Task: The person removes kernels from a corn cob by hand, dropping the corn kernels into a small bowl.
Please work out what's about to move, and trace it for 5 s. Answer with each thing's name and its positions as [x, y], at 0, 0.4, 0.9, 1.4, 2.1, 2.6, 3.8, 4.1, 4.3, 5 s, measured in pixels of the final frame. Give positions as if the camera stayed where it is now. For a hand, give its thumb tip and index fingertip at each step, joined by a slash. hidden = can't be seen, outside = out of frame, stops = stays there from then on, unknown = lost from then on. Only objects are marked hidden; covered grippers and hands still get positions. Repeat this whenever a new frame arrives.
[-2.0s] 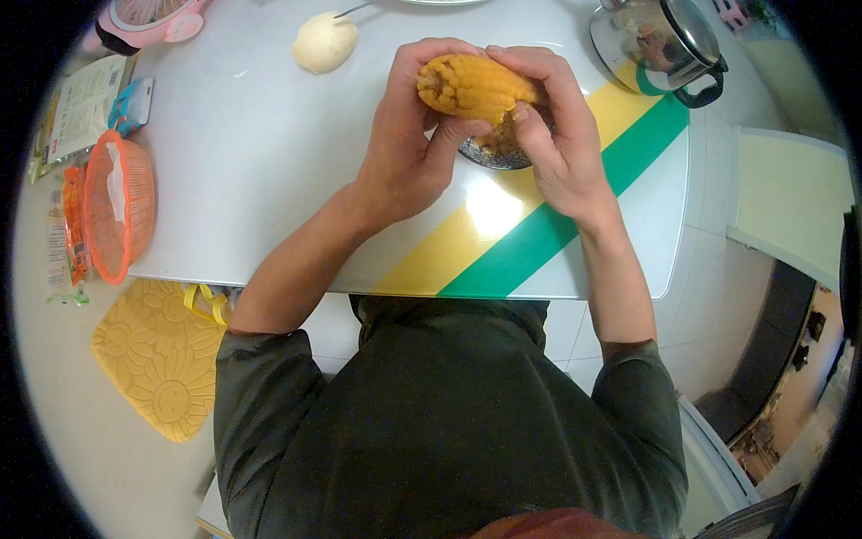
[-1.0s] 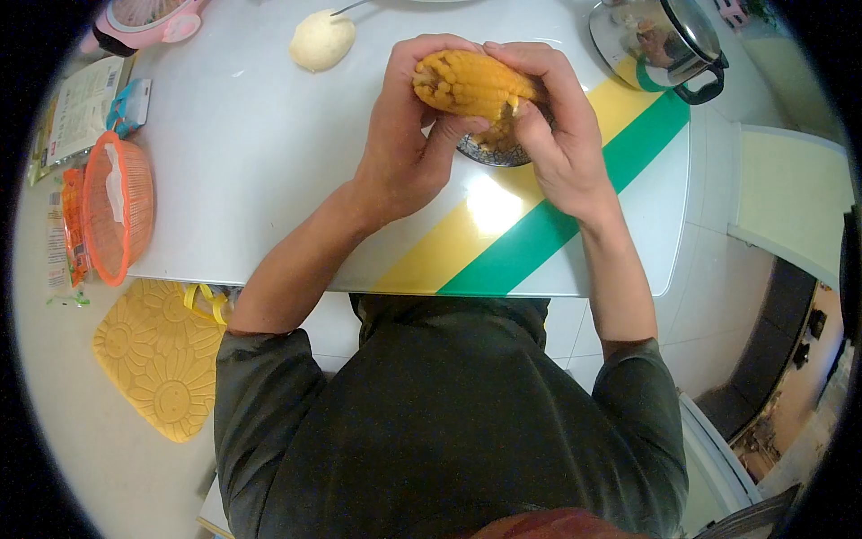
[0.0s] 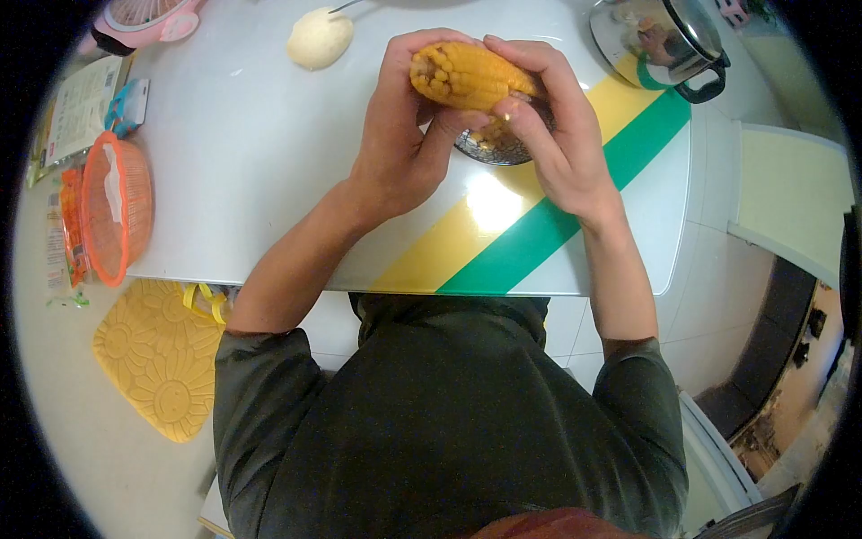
left hand: [482, 110]/[454, 38] [476, 106]/[452, 39] [479, 108]/[454, 40] [477, 109]/[457, 41] [474, 103]/[453, 36] [481, 112]/[458, 41] [483, 115]/[460, 44] [480, 116]/[462, 49] [480, 116]/[466, 48] [482, 117]/[470, 52]
right hand: [498, 103]/[494, 48] [507, 97]/[492, 46] [503, 101]/[492, 47] [519, 102]/[495, 48] [511, 105]/[484, 39] [497, 100]/[493, 48] [505, 103]/[494, 52] [510, 106]/[496, 51] [502, 101]/[495, 51] [515, 106]/[500, 53]

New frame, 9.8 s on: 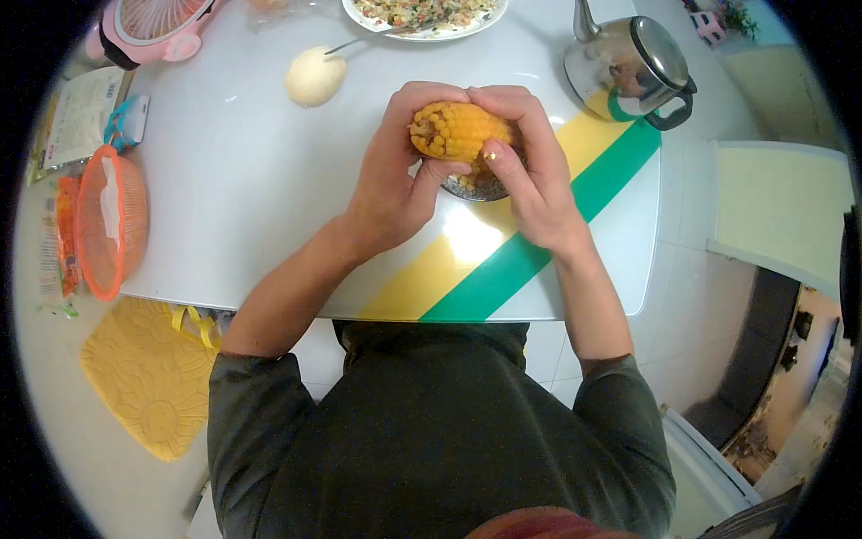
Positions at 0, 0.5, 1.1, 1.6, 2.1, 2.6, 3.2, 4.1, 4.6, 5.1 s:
right hand: [481, 147]/[478, 100] [484, 156]/[479, 103] [485, 156]/[481, 103] [500, 160]/[490, 102] [492, 157]/[478, 88] [480, 156]/[480, 89] [497, 156]/[481, 97] [498, 160]/[480, 101] [499, 158]/[479, 98] [494, 153]/[478, 91]

